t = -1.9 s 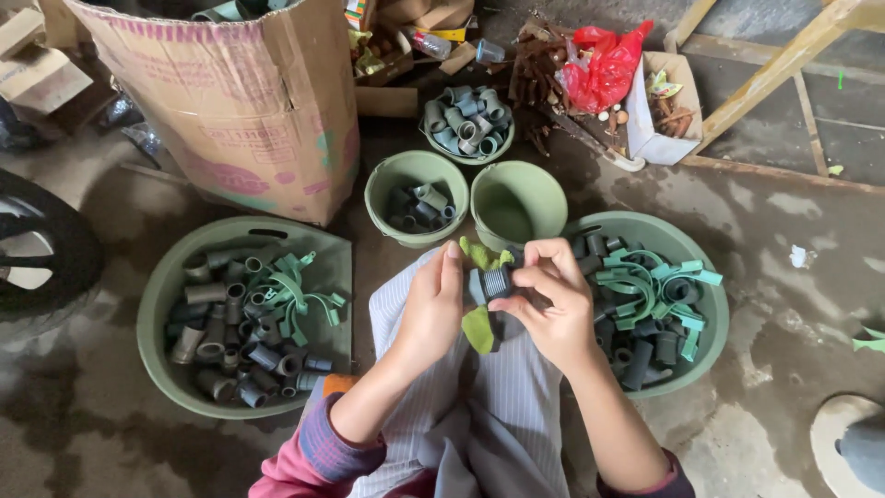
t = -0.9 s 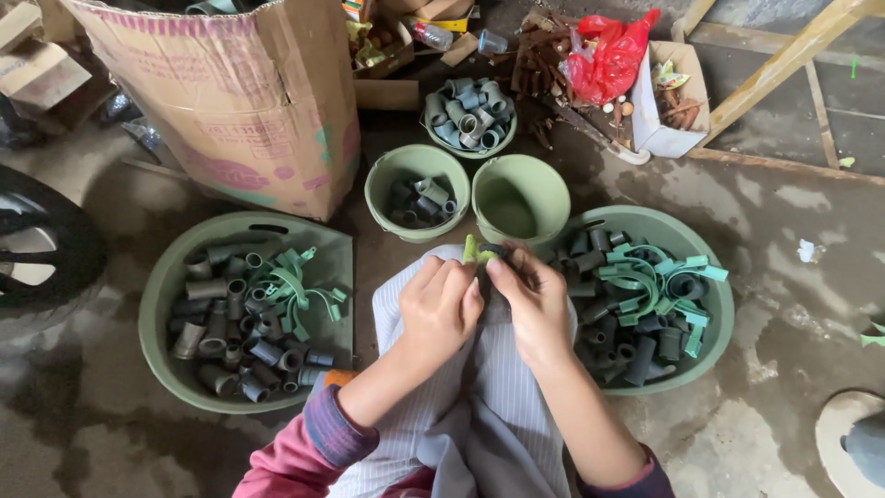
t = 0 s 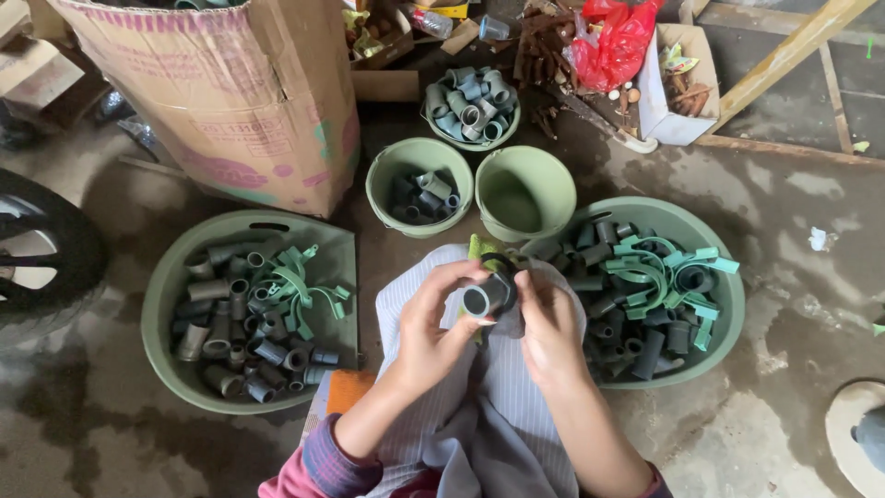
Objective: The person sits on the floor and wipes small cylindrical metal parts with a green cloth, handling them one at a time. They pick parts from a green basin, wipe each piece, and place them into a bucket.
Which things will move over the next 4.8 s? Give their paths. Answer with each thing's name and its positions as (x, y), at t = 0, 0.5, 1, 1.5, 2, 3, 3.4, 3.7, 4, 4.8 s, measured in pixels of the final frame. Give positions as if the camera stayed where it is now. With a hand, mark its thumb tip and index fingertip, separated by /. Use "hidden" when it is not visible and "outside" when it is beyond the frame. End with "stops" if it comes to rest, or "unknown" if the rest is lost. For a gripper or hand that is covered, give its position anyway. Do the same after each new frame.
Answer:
green and dark gray cloth: (498, 274) (509, 287) (491, 281) (514, 283) (499, 278) (488, 267) (498, 280) (520, 282) (490, 283) (503, 278)
gray threaded pipe fitting: (484, 297) (466, 298) (483, 305) (479, 308) (489, 306) (477, 290) (489, 298) (506, 304) (473, 312) (488, 298)
left hand: (491, 313)/(478, 271) (416, 280)/(463, 279) (465, 295)/(473, 272) (451, 287)/(460, 271) (486, 314)/(470, 284) (476, 311)/(472, 252) (475, 312)/(486, 252) (504, 333)/(480, 251) (477, 308)/(488, 289) (483, 310)/(494, 283)
right hand: (515, 262)/(505, 291) (522, 316)/(520, 297) (479, 305)/(514, 324) (524, 315)/(518, 292) (535, 282)/(524, 272) (482, 314)/(498, 284) (519, 301)/(513, 304) (556, 295)/(542, 294) (500, 314)/(513, 285) (532, 284)/(528, 283)

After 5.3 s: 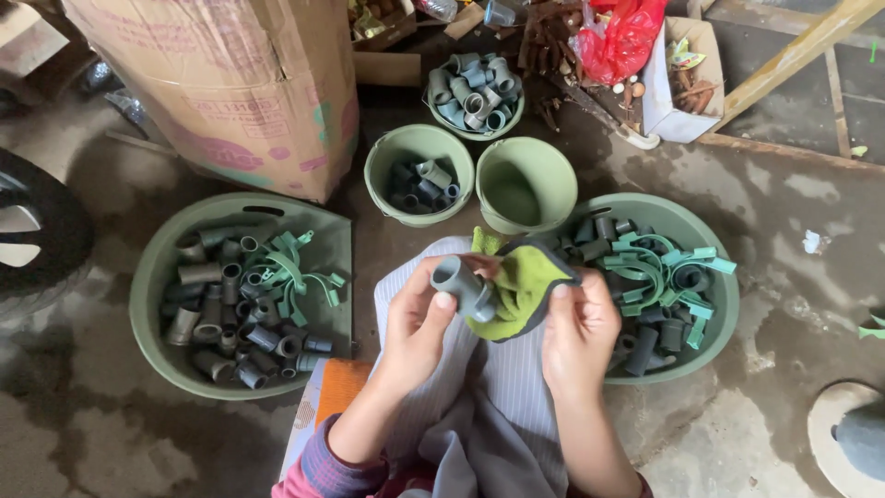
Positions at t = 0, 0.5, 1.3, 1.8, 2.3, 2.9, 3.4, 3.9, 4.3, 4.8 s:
green and dark gray cloth: (523, 285) (489, 262) (498, 270) (493, 266) (498, 275) (474, 229) (466, 188) (470, 215) (431, 191) (295, 260)
gray threaded pipe fitting: (463, 288) (486, 309) (498, 296) (477, 264) (481, 248) (446, 177) (412, 171) (412, 187) hidden hidden
left hand: (449, 286)/(478, 267) (462, 294)/(466, 255) (497, 305)/(497, 291) (478, 275)/(464, 242) (468, 259)/(461, 236) (437, 186)/(426, 174) (420, 170)/(408, 168) (422, 185)/(416, 179) (404, 229)/(395, 222) (258, 312)/(255, 308)
right hand: (564, 285)/(556, 281) (481, 322)/(489, 297) (515, 286)/(527, 281) (499, 289)/(518, 255) (527, 251)/(517, 242) (478, 199)/(479, 184) (450, 157)/(453, 175) (468, 195)/(456, 189) (426, 172)/(408, 161) (285, 249)/(260, 251)

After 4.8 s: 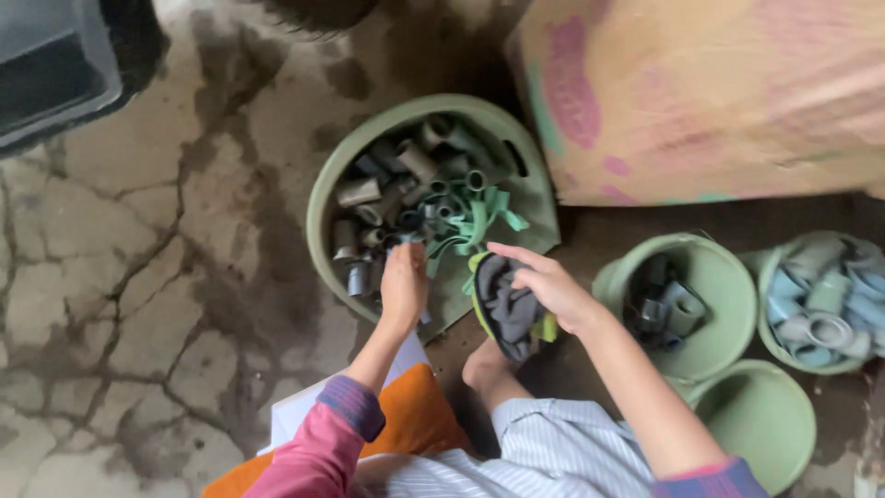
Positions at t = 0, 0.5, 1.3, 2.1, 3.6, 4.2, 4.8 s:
green and dark gray cloth: (509, 304) (442, 286) outside outside outside outside outside
left hand: (417, 262)/(419, 255) (404, 243)/(408, 225) outside/(730, 490) outside outside outside outside
right hand: (514, 288)/(489, 249) (436, 280)/(421, 244) outside outside outside outside outside

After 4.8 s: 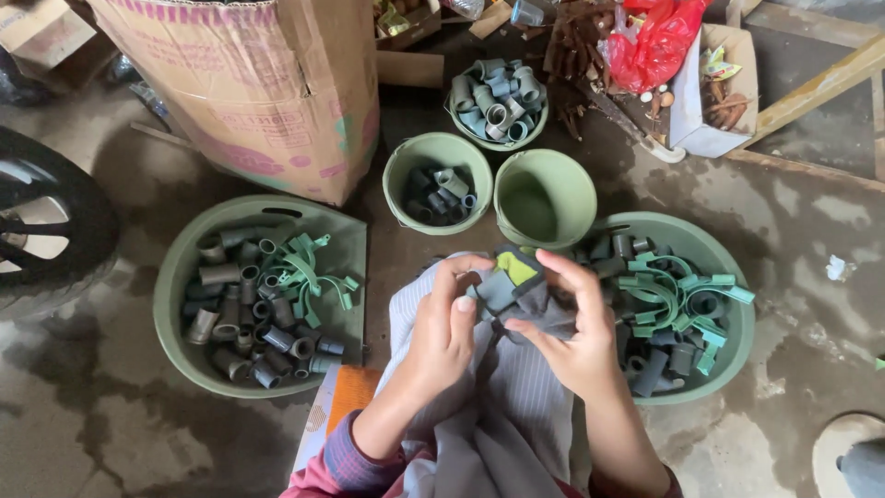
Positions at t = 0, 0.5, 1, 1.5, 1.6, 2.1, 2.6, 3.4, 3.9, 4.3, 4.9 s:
green and dark gray cloth: (528, 293) (529, 314) (554, 320) (551, 317) (546, 311) (517, 305) (528, 312) (528, 321) (526, 329) (531, 322) (532, 322)
gray threaded pipe fitting: (491, 292) (504, 292) (517, 293) (513, 288) (512, 290) (472, 286) (488, 297) (488, 295) (491, 304) stops
left hand: (457, 288)/(486, 254) (500, 293)/(507, 260) (520, 314)/(498, 283) (522, 309)/(505, 266) (505, 292)/(490, 266) (473, 277)/(468, 285) (502, 299)/(490, 298) (489, 281)/(482, 299) (501, 302)/(485, 299) (508, 302)/(487, 302) (503, 301)/(498, 286)
right hand: (505, 317)/(545, 248) (522, 284)/(530, 268) (522, 313)/(560, 283) (554, 285)/(571, 263) (523, 305)/(560, 276) (499, 323)/(513, 292) (488, 332)/(510, 267) (500, 345)/(498, 328) (536, 303)/(529, 296) (506, 326)/(528, 284) (503, 328)/(518, 300)

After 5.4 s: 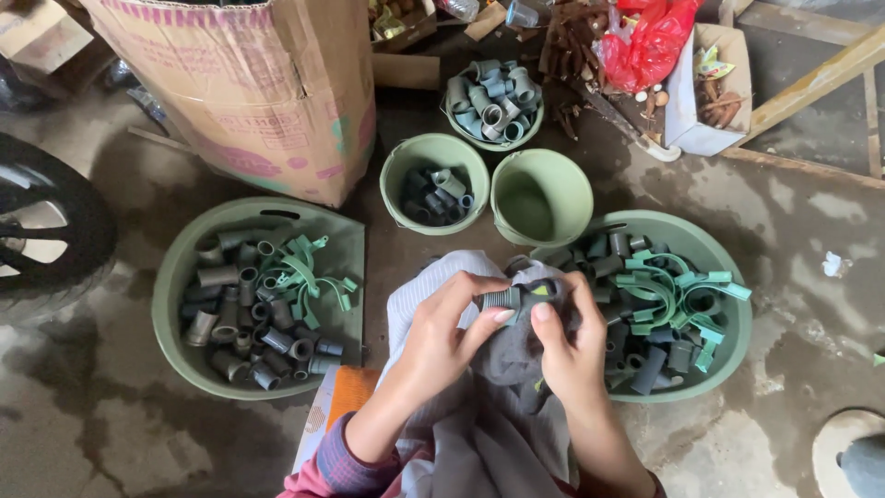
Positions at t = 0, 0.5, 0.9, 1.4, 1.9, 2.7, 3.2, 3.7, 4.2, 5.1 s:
green and dark gray cloth: (526, 329) (533, 318) (522, 309) (522, 318) (524, 311) (524, 316) (535, 319) (526, 333) (550, 336) (541, 335)
gray threaded pipe fitting: (499, 300) (503, 298) (489, 306) (497, 293) (478, 265) (480, 300) (507, 310) (517, 314) (522, 316) (520, 321)
left hand: (511, 309)/(510, 284) (496, 316)/(490, 283) (484, 284)/(482, 312) (491, 288)/(493, 269) (487, 284)/(475, 232) (477, 305)/(482, 267) (518, 325)/(500, 296) (512, 330)/(520, 324) (528, 334)/(520, 298) (524, 337)/(528, 306)
right hand: (540, 301)/(542, 296) (520, 327)/(534, 289) (496, 337)/(491, 331) (545, 298)/(530, 278) (539, 310)/(527, 291) (532, 311)/(531, 308) (504, 335)/(519, 282) (543, 316)/(545, 284) (574, 318)/(568, 304) (555, 328)/(542, 311)

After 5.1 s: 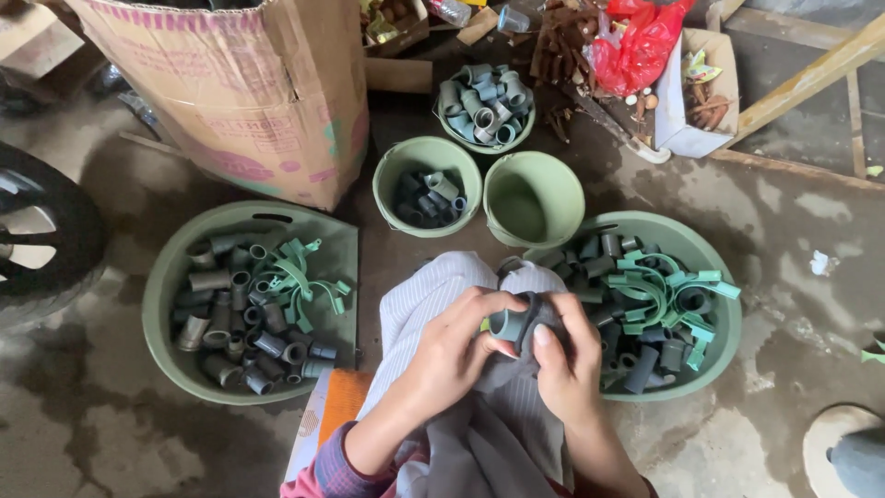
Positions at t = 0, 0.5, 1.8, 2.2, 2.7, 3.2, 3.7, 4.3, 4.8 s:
green and dark gray cloth: (531, 335) (537, 334) (522, 314) (508, 320) (528, 316) (527, 315) (518, 328) (525, 337) (509, 318)
gray threaded pipe fitting: (510, 321) (508, 320) (497, 323) (497, 315) (498, 305) (495, 301) (495, 308) (474, 269) (470, 296)
left hand: (514, 336)/(518, 306) (504, 325)/(510, 301) (472, 298)/(482, 251) (463, 291)/(480, 301) (491, 303)/(503, 283) (501, 313)/(498, 275) (504, 323)/(496, 299) (466, 282)/(456, 250) (461, 275)/(467, 293)
right hand: (545, 327)/(533, 311) (554, 349)/(545, 304) (535, 287)/(524, 281) (469, 326)/(478, 283) (500, 330)/(501, 323) (535, 304)/(544, 274) (534, 287)/(516, 292) (575, 295)/(529, 305) (493, 307)/(479, 301)

